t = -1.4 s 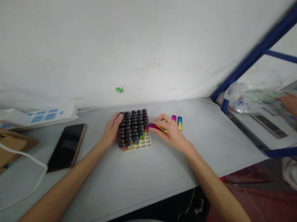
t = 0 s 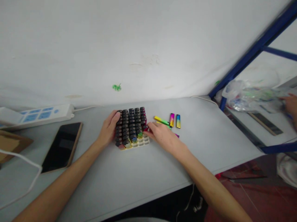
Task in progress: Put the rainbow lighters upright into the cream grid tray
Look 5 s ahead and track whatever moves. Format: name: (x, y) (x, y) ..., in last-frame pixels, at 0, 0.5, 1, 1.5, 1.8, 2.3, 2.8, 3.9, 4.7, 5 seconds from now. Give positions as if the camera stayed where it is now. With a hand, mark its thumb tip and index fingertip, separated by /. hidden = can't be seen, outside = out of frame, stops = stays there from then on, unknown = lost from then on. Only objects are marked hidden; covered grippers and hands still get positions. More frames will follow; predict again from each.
green and gold lighter: (162, 121) (162, 121) (160, 121) (160, 114) (160, 121) (161, 122) (162, 121) hidden (152, 127) (159, 120)
right hand: (144, 133)/(147, 130) (151, 130)/(152, 129) (162, 122)/(162, 121) (162, 114)/(162, 113) (160, 116)/(164, 121) (161, 114)/(158, 117) (160, 112)/(156, 114) unknown

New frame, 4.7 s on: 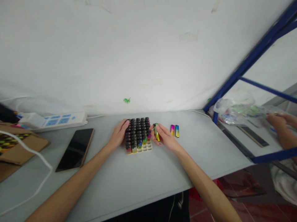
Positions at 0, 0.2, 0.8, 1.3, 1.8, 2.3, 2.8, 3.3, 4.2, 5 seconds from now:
green and gold lighter: (156, 133) (162, 127) (163, 129) (166, 126) (163, 132) stops
blue and gold lighter: (177, 131) (177, 131) (177, 131) (177, 131) (177, 131) (178, 130) (174, 121) (162, 131) (146, 144) (140, 146)
right hand: (156, 125)/(152, 129) (161, 121)/(158, 127) (157, 125)/(161, 136) (164, 127)/(162, 124) (184, 119)/(184, 119) (176, 127)/(177, 127) (172, 117)/(172, 119) (154, 130)/(161, 138) (145, 142)/(152, 147) (143, 146)/(150, 148)

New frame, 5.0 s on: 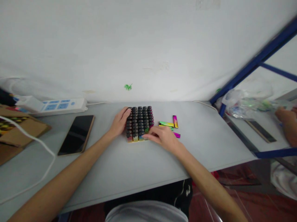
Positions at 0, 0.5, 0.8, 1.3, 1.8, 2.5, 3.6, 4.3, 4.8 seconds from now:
green and gold lighter: (166, 124) (166, 124) (164, 125) (165, 120) (169, 117) (161, 122) (148, 133) stops
right hand: (144, 136)/(152, 138) (167, 124)/(166, 122) (162, 125)/(164, 123) (165, 117)/(165, 119) (163, 116)/(165, 123) (154, 121)/(156, 125) (147, 134)/(149, 134) (154, 128)/(156, 129) (179, 116)/(180, 115)

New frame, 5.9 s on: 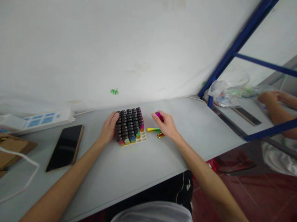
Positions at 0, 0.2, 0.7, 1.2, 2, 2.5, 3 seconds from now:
pink and gold lighter: (160, 117) (158, 121) (154, 122) (150, 123) (143, 131) stops
green and gold lighter: (155, 130) (155, 130) (155, 130) (155, 130) (155, 130) (155, 130) (159, 115)
right hand: (152, 114)/(158, 122) (148, 118)/(159, 126) (145, 121)/(152, 127) (146, 120)/(149, 123) (142, 133)/(145, 131) (155, 128)/(157, 126) (157, 117)/(158, 115)

